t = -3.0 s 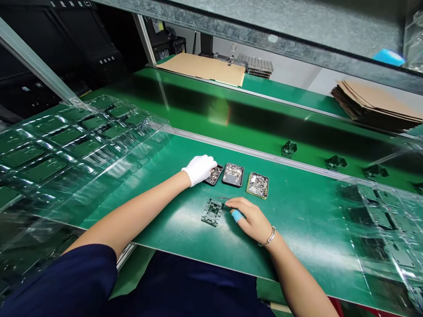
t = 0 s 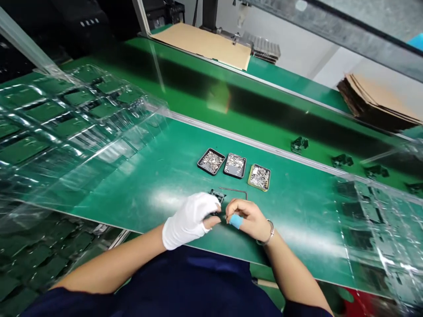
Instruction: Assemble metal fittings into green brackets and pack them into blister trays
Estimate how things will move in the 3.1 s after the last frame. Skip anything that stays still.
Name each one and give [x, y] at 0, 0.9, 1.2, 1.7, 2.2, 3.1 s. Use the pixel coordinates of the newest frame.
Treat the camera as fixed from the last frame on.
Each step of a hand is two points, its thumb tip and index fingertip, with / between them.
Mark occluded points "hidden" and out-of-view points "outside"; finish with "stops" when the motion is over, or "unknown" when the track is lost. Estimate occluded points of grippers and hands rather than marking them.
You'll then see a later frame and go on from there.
green bracket: [216, 201] [217, 209] [217, 209] [219, 205] [221, 206] [216, 202]
left hand: [220, 216]/[219, 208] [222, 217]/[223, 198] [224, 218]/[224, 199] [224, 210]/[229, 195] [224, 203]/[228, 197] [208, 199]/[208, 183]
right hand: [228, 216]/[230, 217] [232, 207]/[230, 210] [233, 206]/[230, 208] [233, 202]/[230, 204] [232, 205]/[229, 205] [237, 168]/[231, 169]

